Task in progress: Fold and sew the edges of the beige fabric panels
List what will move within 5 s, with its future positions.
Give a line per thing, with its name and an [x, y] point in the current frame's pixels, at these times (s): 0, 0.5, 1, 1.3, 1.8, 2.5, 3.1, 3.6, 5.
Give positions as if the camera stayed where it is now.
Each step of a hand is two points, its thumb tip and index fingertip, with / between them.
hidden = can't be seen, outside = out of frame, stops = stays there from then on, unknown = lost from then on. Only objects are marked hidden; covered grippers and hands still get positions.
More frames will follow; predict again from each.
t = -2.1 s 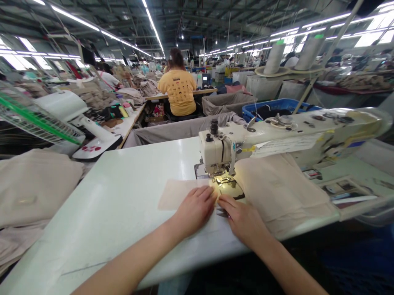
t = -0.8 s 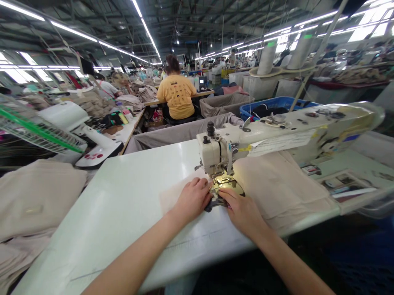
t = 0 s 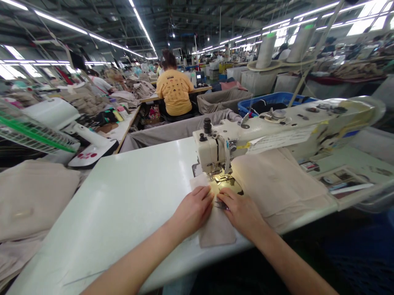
beige fabric panel: [213, 209] [212, 200] [212, 199] [212, 196] [194, 190] hidden hidden hidden hidden
beige fabric panel: [278, 183] [278, 183] [278, 183] [278, 183] [278, 183] [274, 179] [236, 206] [205, 206] [200, 211]
small thread snips: [220, 206] [231, 194] [228, 200] [229, 200] [228, 204] [275, 207] [252, 241] [242, 200] [239, 209]
left hand: [212, 204]/[215, 200] [208, 192]/[212, 189] [207, 200]/[214, 192] [213, 203]/[215, 191] [199, 215]/[204, 205] [194, 187]/[196, 179] [207, 230]/[221, 227] [181, 210]/[180, 220] [172, 216]/[178, 213]
right hand: [226, 205]/[217, 201] [230, 194]/[222, 188] [233, 203]/[225, 198] [233, 203]/[225, 198] [230, 206]/[222, 200] [266, 204]/[261, 205] [237, 271]/[234, 234] [228, 200]/[237, 195] [227, 208]/[229, 210]

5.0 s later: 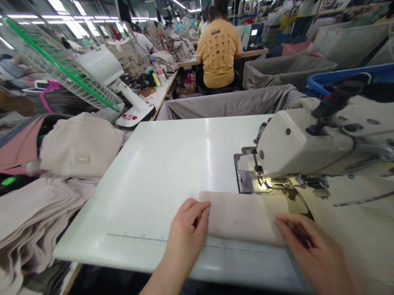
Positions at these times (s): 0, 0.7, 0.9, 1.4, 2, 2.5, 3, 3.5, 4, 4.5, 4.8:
beige fabric panel: [244, 217] [243, 216] [244, 217] [241, 213] [240, 212] [240, 213] [243, 186] [247, 177] [247, 174] [247, 173] [247, 163]
small thread snips: [300, 234] [301, 233] [300, 233] [300, 228] [296, 226] [282, 226] [268, 226] [267, 219] [265, 215] [267, 220] [264, 205]
left hand: [206, 208]/[213, 206] [206, 207]/[213, 207] [206, 206]/[214, 206] [209, 204]/[211, 208] [211, 203]/[212, 206] [210, 206]/[210, 201] [247, 177]/[244, 163] [250, 169]/[252, 160] [248, 168]/[251, 159] [262, 213]/[267, 210] [259, 198]/[265, 197]
right hand: [280, 224]/[278, 224] [280, 225]/[279, 225] [280, 222]/[279, 223] [281, 216]/[278, 219] [280, 215]/[276, 220] [287, 222]/[276, 218] [266, 223]/[262, 214] [266, 216]/[263, 211] [269, 214]/[263, 211] [274, 222]/[262, 202] [270, 206]/[258, 191]

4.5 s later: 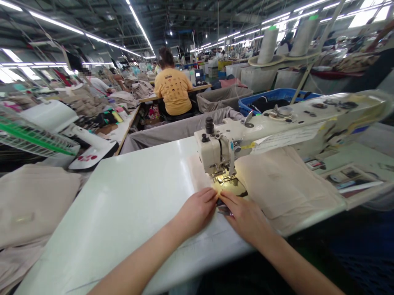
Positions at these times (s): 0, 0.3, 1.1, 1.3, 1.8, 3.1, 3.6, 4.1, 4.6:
beige fabric panel: [202, 179] [200, 171] [196, 168] [195, 167] [188, 207] [185, 184] [184, 183] [184, 184] [185, 205]
small thread snips: [224, 211] [220, 200] [223, 201] [223, 201] [230, 212] [223, 200] [222, 200] [226, 198] [236, 194]
left hand: [217, 205]/[222, 203] [213, 195]/[219, 193] [211, 190]/[217, 185] [209, 189]/[215, 182] [221, 220]/[224, 209] [212, 191]/[216, 184] [211, 191]/[216, 183] [211, 190]/[215, 181] [214, 218]/[218, 203]
right hand: [229, 210]/[219, 198] [224, 199]/[214, 190] [226, 203]/[217, 192] [226, 202]/[217, 192] [231, 211]/[221, 202] [227, 203]/[218, 193] [227, 202]/[218, 193] [228, 199]/[221, 192] [234, 194]/[227, 189]

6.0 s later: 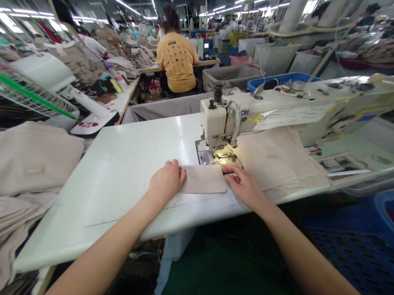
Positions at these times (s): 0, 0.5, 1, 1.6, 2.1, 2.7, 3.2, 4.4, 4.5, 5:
beige fabric panel: [201, 179] [198, 179] [198, 180] [197, 180] [195, 181] [188, 172] [187, 170] [187, 166] [187, 162] [187, 150]
small thread snips: [233, 175] [229, 178] [230, 180] [228, 183] [225, 193] [221, 185] [221, 182] [221, 183] [220, 178] [219, 171]
left hand: [182, 168]/[175, 169] [181, 174]/[174, 173] [184, 183]/[176, 174] [183, 182]/[175, 173] [182, 183]/[173, 174] [215, 174]/[219, 164] [214, 172]/[218, 162] [215, 180]/[218, 176] [214, 175]/[215, 174] [210, 161]/[213, 161]
right hand: [228, 176]/[221, 169] [221, 184]/[221, 165] [222, 186]/[219, 166] [222, 189]/[220, 164] [226, 193]/[219, 187] [229, 184]/[216, 181] [226, 181]/[216, 179] [229, 183]/[216, 175] [227, 178]/[214, 171] [224, 171]/[213, 165]

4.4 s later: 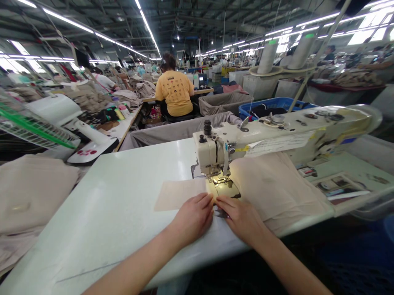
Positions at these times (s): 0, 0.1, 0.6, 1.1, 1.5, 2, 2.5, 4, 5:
beige fabric panel: [183, 196] [184, 190] [184, 178] [184, 177] [186, 195] [213, 222] [207, 199] [194, 195] hidden
beige fabric panel: [277, 187] [277, 187] [277, 187] [277, 187] [277, 187] [277, 187] [277, 187] [277, 187] [248, 196]
small thread snips: [220, 213] [219, 208] [218, 199] [218, 202] [219, 202] [224, 221] [218, 196] [226, 205] [245, 231]
left hand: [213, 211]/[216, 205] [212, 205]/[214, 203] [208, 189]/[211, 189] [206, 190]/[212, 184] [207, 197]/[209, 192] [211, 214]/[217, 204] [207, 192]/[211, 189] [201, 222]/[203, 213] [220, 219]/[229, 200]
right hand: [229, 213]/[214, 203] [226, 208]/[213, 200] [222, 200]/[211, 193] [224, 204]/[211, 195] [224, 203]/[212, 196] [230, 220]/[217, 212] [220, 197]/[213, 194] [227, 206]/[221, 201] [248, 227]/[236, 227]

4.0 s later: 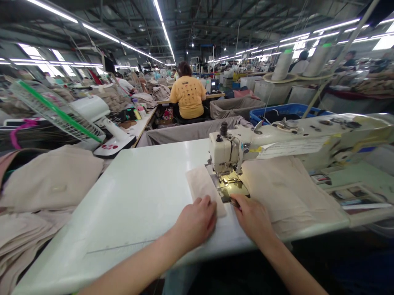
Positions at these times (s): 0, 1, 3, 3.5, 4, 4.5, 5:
beige fabric panel: [289, 193] [257, 195] hidden hidden [216, 208] [213, 210] [213, 212]
small thread snips: [235, 203] [254, 227] hidden hidden hidden [245, 213] [246, 215]
left hand: [211, 215]/[213, 208] [230, 213]/[240, 197] unknown
right hand: [236, 204]/[231, 199] [257, 224]/[245, 223] unknown

